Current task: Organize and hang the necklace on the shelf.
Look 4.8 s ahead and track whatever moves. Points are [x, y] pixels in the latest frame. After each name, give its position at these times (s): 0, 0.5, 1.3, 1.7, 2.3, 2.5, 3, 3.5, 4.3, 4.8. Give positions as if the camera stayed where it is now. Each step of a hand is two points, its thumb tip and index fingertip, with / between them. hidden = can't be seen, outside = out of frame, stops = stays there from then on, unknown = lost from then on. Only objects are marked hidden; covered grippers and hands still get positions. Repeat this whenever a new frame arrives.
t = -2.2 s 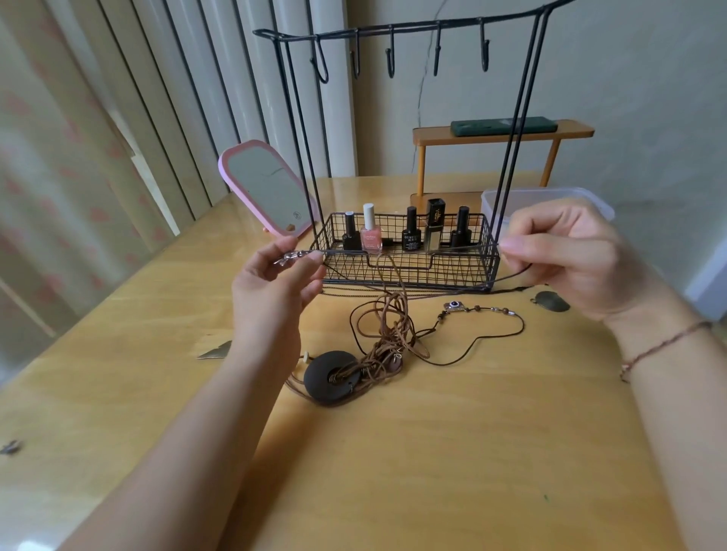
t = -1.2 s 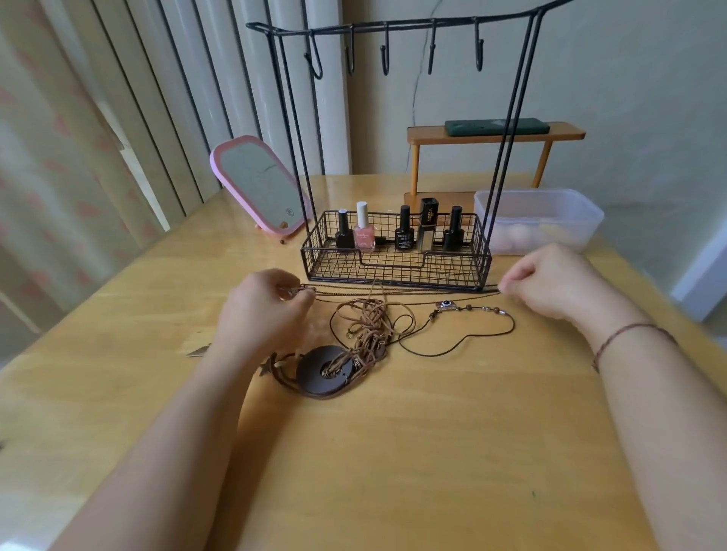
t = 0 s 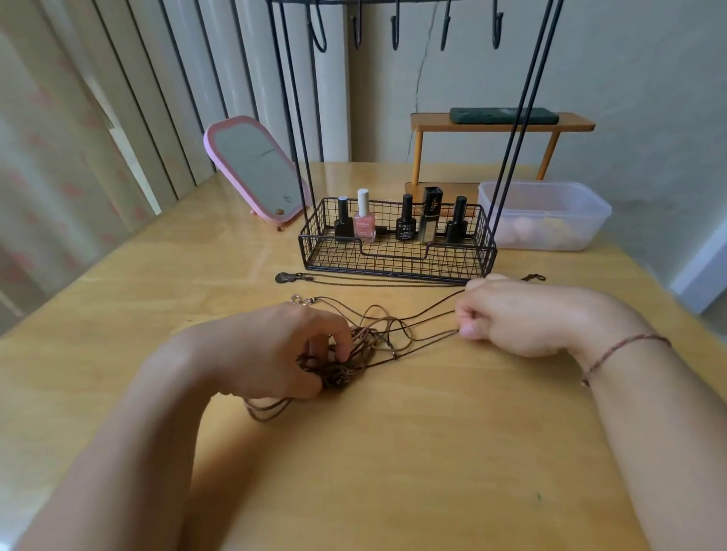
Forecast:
tangled bunch of cord necklaces with pendants: [352, 354] [347, 355] [359, 358] [327, 357] [315, 352] [323, 353] [362, 339] [352, 338] [333, 341] [328, 347]
left hand: [321, 383]/[346, 358] [323, 382]/[342, 362] [391, 302]/[386, 316] [327, 241]/[332, 251] [287, 269]/[274, 293] [348, 283]/[334, 274] [389, 337]/[389, 336] [375, 294]/[375, 305] [351, 270]/[355, 281] [353, 274]/[356, 287]
right hand: [456, 329]/[471, 338] [529, 255]/[524, 270] [515, 301]/[536, 309] [513, 332]/[521, 339] [542, 356]/[546, 356] [520, 367]/[533, 364] [403, 357]/[415, 347] [441, 282]/[445, 306] [370, 288]/[386, 323] [488, 214]/[482, 217]

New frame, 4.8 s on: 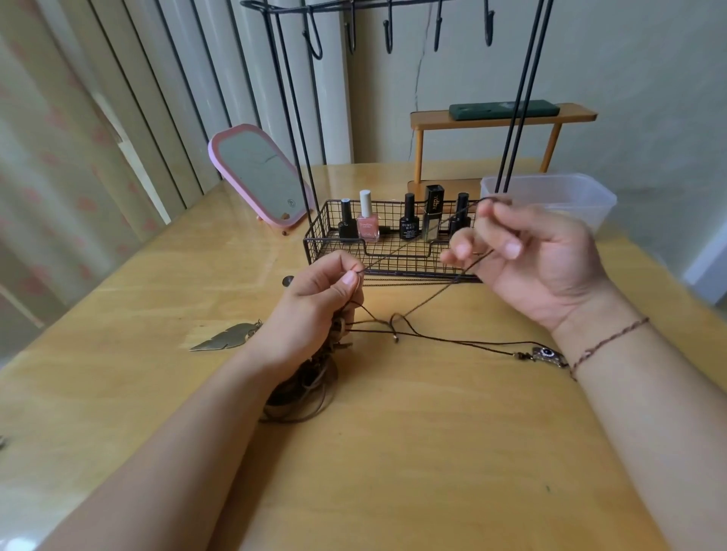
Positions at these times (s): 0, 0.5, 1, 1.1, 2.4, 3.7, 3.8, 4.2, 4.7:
tangled bunch of cord necklaces with pendants: [332, 347] [332, 353] [320, 340] [321, 338] [346, 343] [351, 325] [352, 326] [354, 323] [345, 321]
left hand: [357, 275]/[360, 287] [370, 286]/[371, 305] [323, 251]/[331, 260] [320, 248]/[327, 258] [324, 245]/[316, 247] [358, 260]/[362, 278] [361, 261]/[363, 279] stops
right hand: [486, 210]/[480, 214] [458, 229]/[455, 183] [340, 357]/[349, 327] [347, 325]/[347, 318] [395, 274]/[382, 261] [385, 299]/[394, 329] [381, 317]/[379, 320] [369, 317]/[387, 324] [421, 230]/[423, 239]

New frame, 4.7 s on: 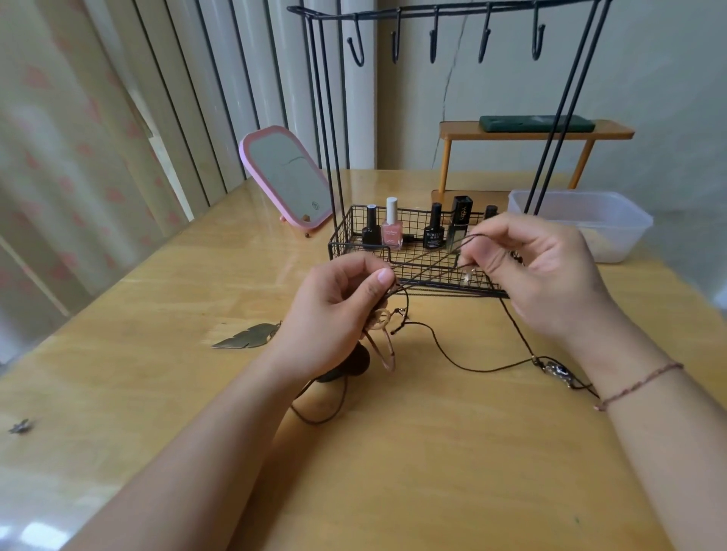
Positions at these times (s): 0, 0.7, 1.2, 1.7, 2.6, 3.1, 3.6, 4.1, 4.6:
tangled bunch of cord necklaces with pendants: [373, 329] [368, 330] [386, 349] hidden hidden hidden hidden [412, 333] [369, 330]
left hand: [392, 272]/[392, 293] [387, 274]/[391, 295] [399, 297]/[411, 302] unknown
right hand: [456, 243]/[457, 252] [516, 217]/[499, 228] [647, 183]/[641, 204] unknown

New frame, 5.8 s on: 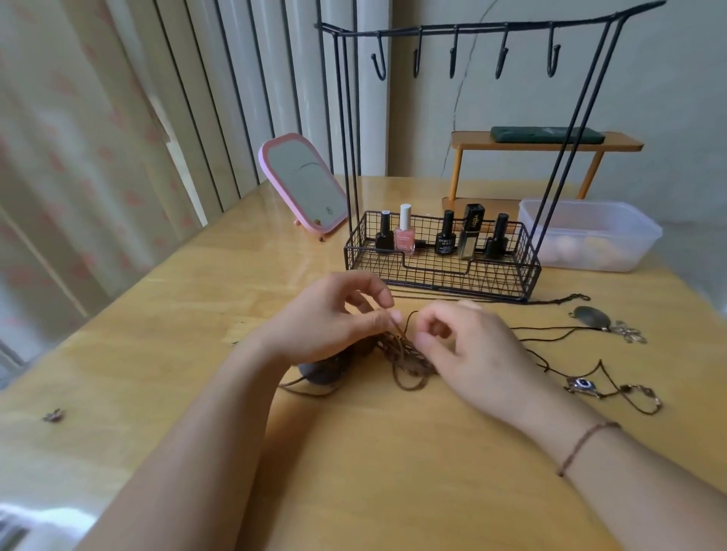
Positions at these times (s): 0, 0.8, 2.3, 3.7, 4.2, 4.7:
tangled bunch of cord necklaces with pendants: [398, 352] [405, 369] [437, 341] [448, 396] [465, 431] [459, 418]
left hand: [405, 312]/[390, 312] [314, 361]/[324, 326] [436, 319]/[430, 310] [436, 334]/[437, 316] [300, 379]/[315, 344] [321, 275]/[318, 298]
right hand: [411, 338]/[420, 344] [436, 376]/[436, 385] [486, 252]/[462, 251] [423, 363]/[418, 361] [416, 360]/[423, 374] [430, 307]/[410, 325]

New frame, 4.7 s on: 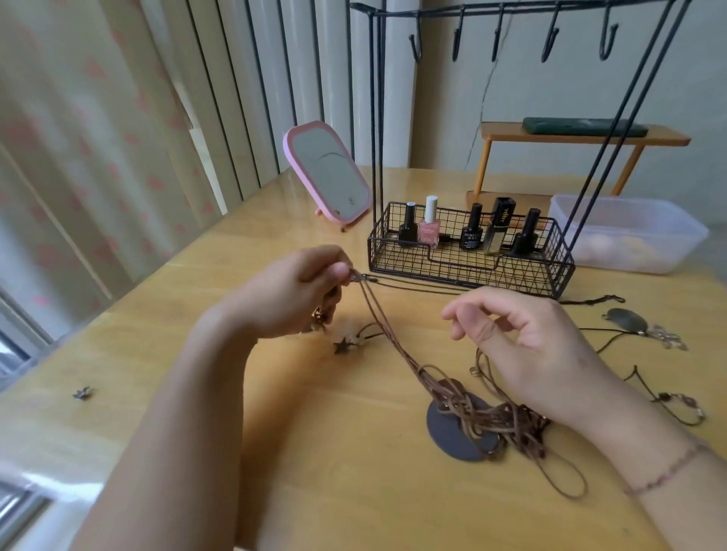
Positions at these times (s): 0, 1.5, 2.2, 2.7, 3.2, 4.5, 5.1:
tangled bunch of cord necklaces with pendants: [486, 418] [458, 375] [429, 310] [472, 343] [473, 352] [430, 333] [443, 328]
left hand: [346, 265]/[343, 289] [282, 207]/[283, 233] [234, 210]/[234, 231] [428, 268]/[426, 269] [492, 300]/[495, 310] [364, 221]/[373, 222] [363, 236]/[368, 236]
right hand: [464, 302]/[440, 320] [482, 299]/[490, 313] [535, 260]/[525, 295] [553, 248]/[546, 301] [542, 250]/[538, 304] [501, 318]/[514, 352] [602, 238]/[581, 265]

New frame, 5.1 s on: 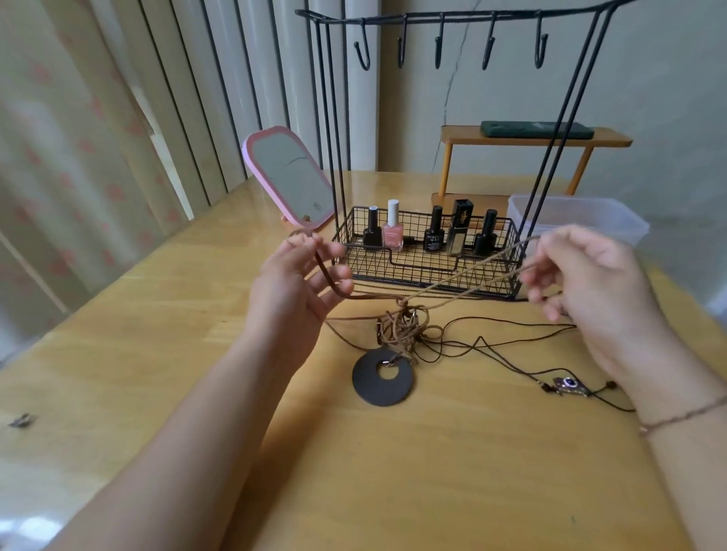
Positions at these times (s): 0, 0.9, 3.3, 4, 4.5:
tangled bunch of cord necklaces with pendants: [400, 332] [417, 353] [422, 340] [420, 342] [421, 330]
left hand: [319, 242]/[323, 243] [397, 303]/[405, 233] [303, 279]/[285, 314] [411, 316]/[414, 319] [411, 303]/[407, 315]
right hand: [546, 237]/[527, 264] [518, 214]/[493, 228] [635, 352]/[550, 314] [417, 324]/[436, 335] [442, 302]/[446, 326]

